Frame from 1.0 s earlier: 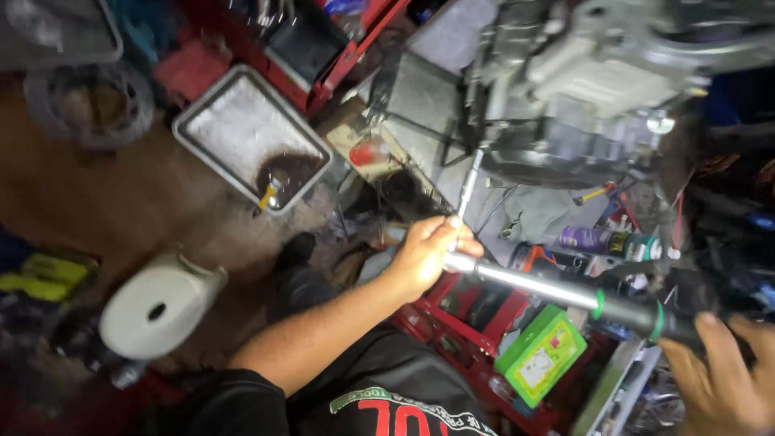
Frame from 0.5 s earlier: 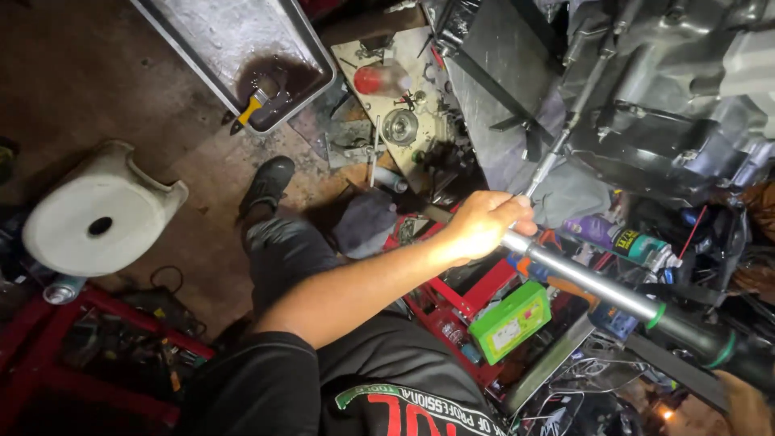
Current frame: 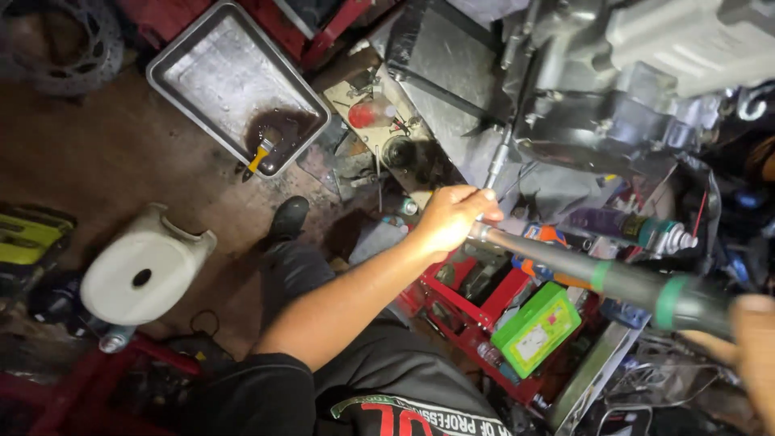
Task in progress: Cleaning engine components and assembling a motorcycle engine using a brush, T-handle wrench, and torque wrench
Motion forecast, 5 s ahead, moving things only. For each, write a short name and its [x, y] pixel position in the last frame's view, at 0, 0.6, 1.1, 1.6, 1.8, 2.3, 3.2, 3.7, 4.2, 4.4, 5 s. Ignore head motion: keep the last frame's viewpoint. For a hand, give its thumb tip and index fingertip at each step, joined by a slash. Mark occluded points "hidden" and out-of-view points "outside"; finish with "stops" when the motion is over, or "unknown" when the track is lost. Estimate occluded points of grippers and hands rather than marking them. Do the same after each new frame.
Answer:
torque wrench with green-ringed black handle and socket extension: [602, 276] [642, 285] [645, 268] [635, 272] [624, 270] [623, 273] [639, 279] [641, 300] [706, 326] [693, 329] [759, 265]
left hand: [491, 194]/[498, 203] [501, 204]/[517, 213] [521, 191]/[534, 197] [516, 197]/[517, 203] [513, 195]/[511, 206] [495, 190]/[497, 196] [537, 212]/[532, 212] [528, 212]/[529, 219] [579, 221]/[574, 230] [590, 228]/[583, 237] [595, 219]/[594, 226]
right hand: [740, 303]/[689, 315] [739, 324]/[737, 344] unknown

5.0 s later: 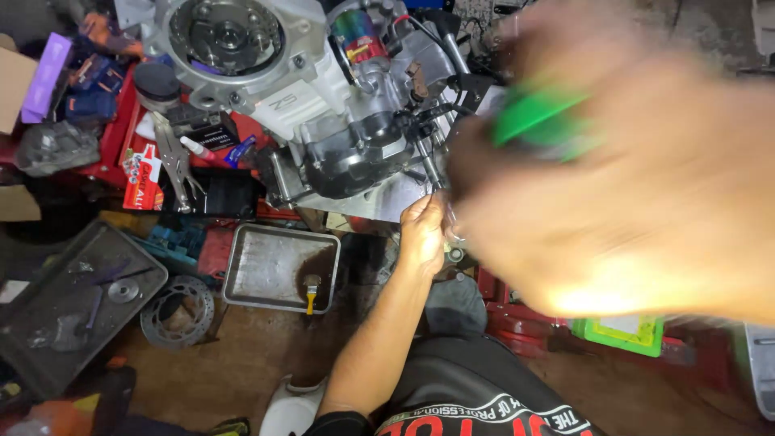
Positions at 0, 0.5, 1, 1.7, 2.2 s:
torque wrench with green-ringed black handle and socket extension: [484, 151] [568, 181] [592, 198] [708, 316] outside
left hand: [443, 191]/[456, 194] [440, 194]/[448, 199] [445, 206]/[451, 211] [570, 296]/[567, 277] [409, 381]/[396, 379]
right hand: [537, 203]/[529, 191] [651, 165]/[655, 130] [662, 188]/[716, 149] [742, 361]/outside outside

